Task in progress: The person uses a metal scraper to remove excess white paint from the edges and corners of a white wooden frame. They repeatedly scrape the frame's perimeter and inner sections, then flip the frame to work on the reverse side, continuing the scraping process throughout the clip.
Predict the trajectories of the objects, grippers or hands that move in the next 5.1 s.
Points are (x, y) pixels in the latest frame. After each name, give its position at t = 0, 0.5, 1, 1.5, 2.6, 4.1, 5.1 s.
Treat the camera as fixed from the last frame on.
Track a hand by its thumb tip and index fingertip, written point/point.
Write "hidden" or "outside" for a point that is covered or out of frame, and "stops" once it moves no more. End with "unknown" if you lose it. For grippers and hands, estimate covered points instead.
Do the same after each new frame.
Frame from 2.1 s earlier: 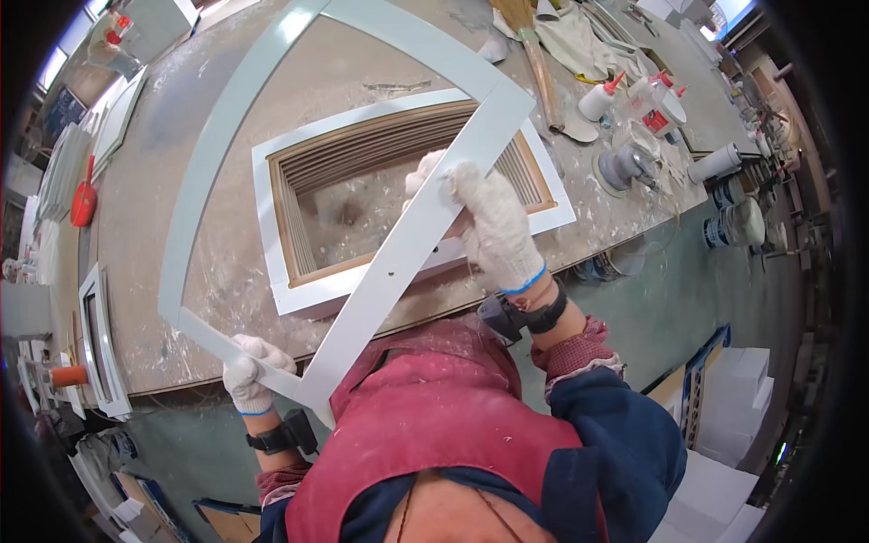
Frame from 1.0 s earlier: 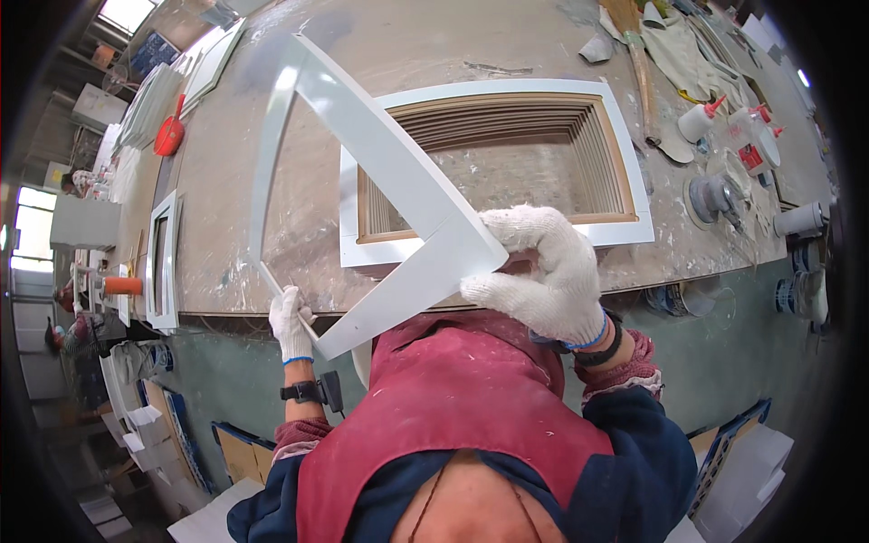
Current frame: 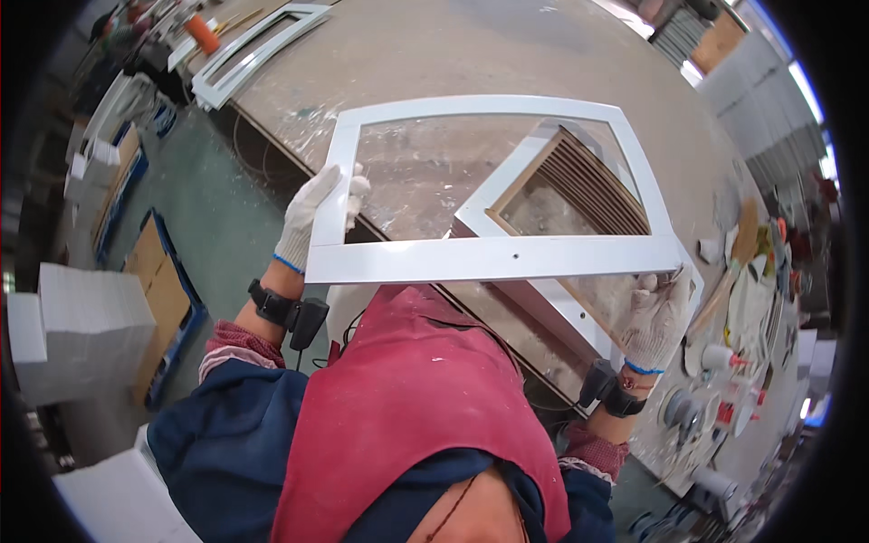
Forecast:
white wooden frame: (496, 190) (372, 133) (381, 136) (378, 136) (380, 131) (380, 131) hidden
white wooden frame: (577, 224) (577, 224) (577, 224) (577, 224) (565, 318) (619, 258) (371, 132)
left hand: (330, 164)/(360, 169) (288, 160)/(299, 160) (315, 193)/(324, 202) (361, 229)/(369, 229) (406, 239)/(411, 248) (514, 157)/(531, 182) (272, 156)/(275, 159)
right hand: (682, 268)/(667, 256) (562, 322)/(595, 273) (587, 340)/(612, 298) (591, 339)/(612, 299) (531, 375)/(550, 356) (677, 348)/(676, 333) (568, 334)/(594, 302)

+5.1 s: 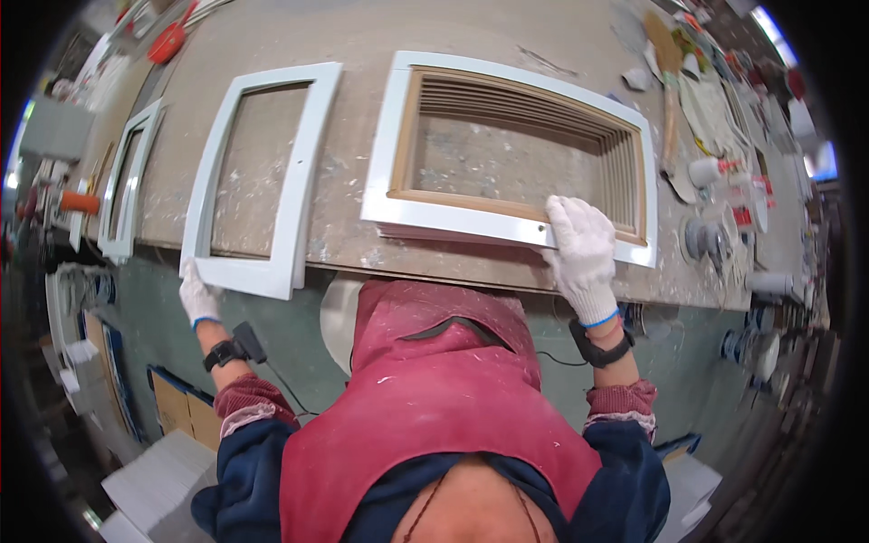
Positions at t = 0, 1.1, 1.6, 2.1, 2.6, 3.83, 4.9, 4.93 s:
white wooden frame: (516, 152) (487, 237) (691, 148) (647, 145) (603, 148) (408, 135) (254, 180) (254, 180)
white wooden frame: hidden (516, 149) (516, 149) (516, 149) (516, 149) (516, 149) (523, 208) (522, 209)
left hand: (195, 261)/(200, 260) (319, 142)/(332, 155) (335, 115)/(358, 119) (603, 263)/(600, 234) (580, 219)/(576, 225) (286, 246)/(305, 213) (337, 269)/(346, 273) (372, 276)/(378, 279)
right hand: (547, 242)/(553, 200) (510, 324)/(515, 317) (673, 212)/(683, 189) (708, 213)/(693, 221) (683, 204)/(677, 222) (516, 172)/(501, 153) (541, 299)/(538, 273) (540, 300)/(537, 275)

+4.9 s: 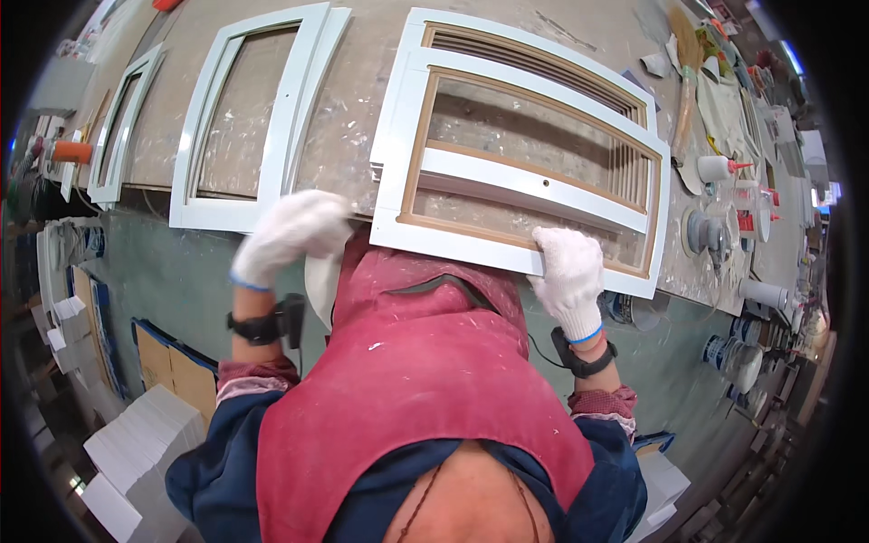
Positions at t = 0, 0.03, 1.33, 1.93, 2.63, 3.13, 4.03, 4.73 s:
white wooden frame: (527, 170) (526, 171) (783, 237) (587, 90) (539, 127) (379, 105) (237, 120) (236, 127)
white wooden frame: (523, 115) (523, 115) (523, 115) (523, 115) (523, 115) (523, 115) (526, 162) (564, 139)
left hand: (326, 209)/(335, 216) (362, 218)/(368, 224) (466, 120)/(474, 139) (561, 205)/(558, 215) (311, 59)/(333, 47) (255, 226)/(274, 199) (196, 204)/(213, 230) (485, 241)/(500, 198)
right hand: (537, 264)/(537, 235) (536, 265)/(536, 238) (787, 301)/(785, 301) (678, 171)/(676, 186) (670, 179)/(665, 192) (442, 108)/(440, 93) (538, 259)/(535, 219) (585, 254)/(595, 233)

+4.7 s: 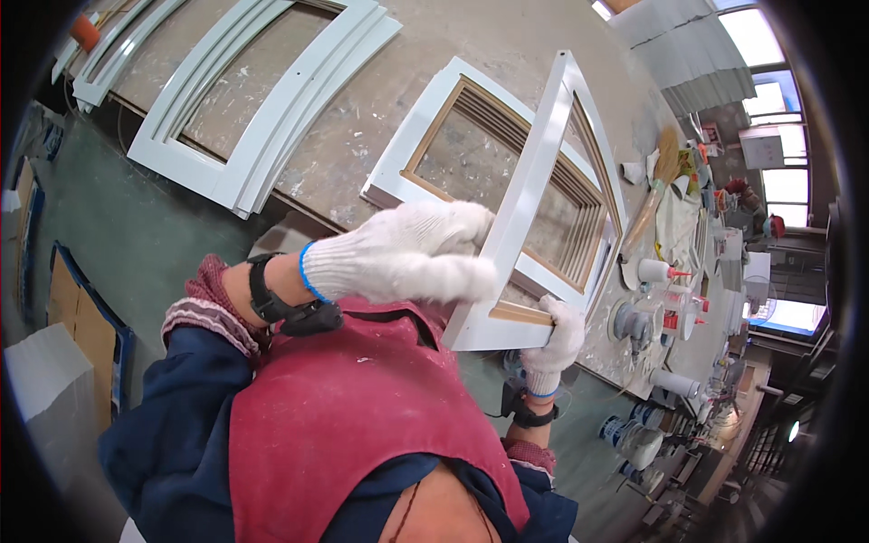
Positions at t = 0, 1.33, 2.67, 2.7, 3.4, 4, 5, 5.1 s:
white wooden frame: (550, 217) (694, 280) (525, 182) (518, 178) (246, 91) (263, 75) stops
white wooden frame: (496, 183) (496, 183) (496, 183) (496, 183) (496, 183) (485, 223) (445, 253) (445, 251)
left hand: (482, 285)/(494, 252) (533, 259)/(532, 249) (354, 80)/(400, 101) (340, 89)/(393, 106) (169, 178)/(181, 164) (243, 175)/(241, 205) (394, 85)/(391, 99) (391, 79)/(392, 90)
right hand: (530, 317)/(546, 301) (676, 370)/(670, 375) (609, 248)/(606, 260) (608, 242)/(604, 255) (474, 262)/(507, 218) (465, 297)/(493, 263) (448, 330)/(455, 305) (450, 330)/(457, 306)

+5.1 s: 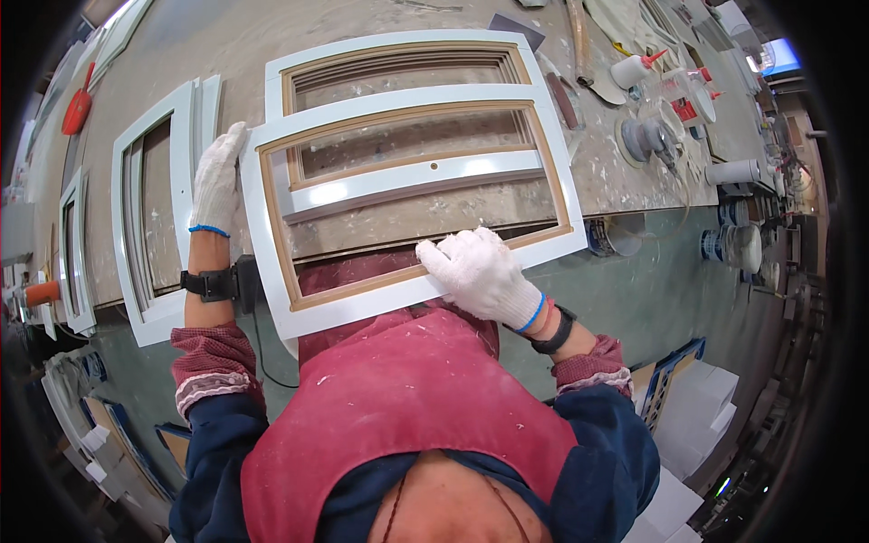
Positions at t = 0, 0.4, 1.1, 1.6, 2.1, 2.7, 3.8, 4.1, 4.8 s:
white wooden frame: (409, 202) (386, 97) (480, 65) (437, 114) (357, 112) (172, 216) (159, 243) (144, 257) (144, 257)
white wooden frame: (405, 118) (405, 118) (405, 118) (405, 118) (405, 118) (405, 118) (407, 143) (412, 153) (394, 169)
left hand: (234, 127)/(250, 129) (212, 127)/(230, 125) (429, 216)/(448, 184) (240, 116)/(282, 97) (245, 229)/(272, 195) (157, 318)/(160, 299) (176, 334)/(183, 354) (290, 264)/(305, 261) (278, 166)/(290, 169)
right hand: (443, 276)/(430, 252) (494, 180)/(500, 140) (597, 126)/(598, 135) (576, 139)/(577, 125) (479, 83)/(434, 74) (451, 192)/(447, 141) (478, 210)/(459, 169) (474, 220)/(458, 186) (497, 246)/(476, 218)

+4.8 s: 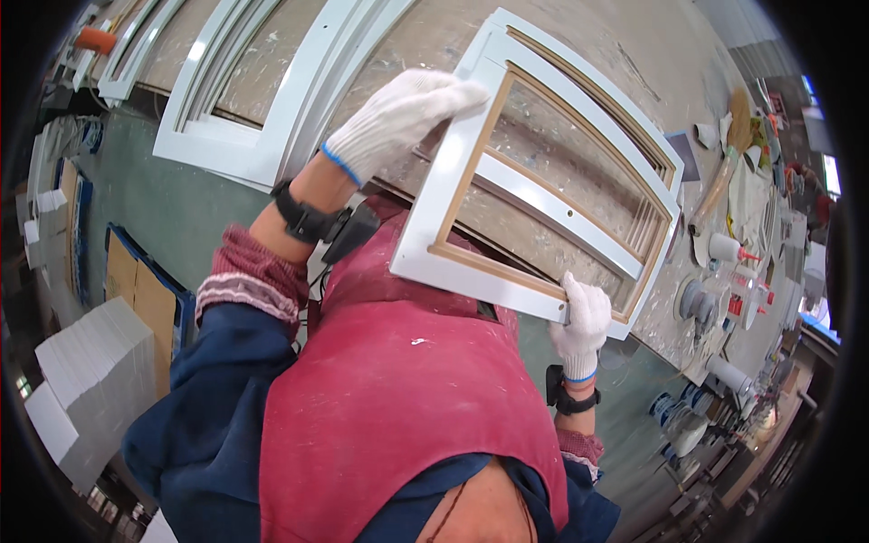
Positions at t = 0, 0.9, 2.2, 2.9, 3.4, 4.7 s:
white wooden frame: (550, 190) (553, 185) (661, 170) (612, 180) (632, 171) (552, 172)
left hand: (473, 103)/(468, 111) (499, 112)/(489, 114) (600, 258)/(590, 243) (550, 19)/(555, 78) (609, 148)/(592, 97) (455, 179)/(474, 157)
right hand: (559, 304)/(567, 274) (562, 295)/(572, 276) (694, 269)/(695, 268) (671, 263)/(674, 256) (672, 269)/(677, 271) (659, 203)/(633, 179)

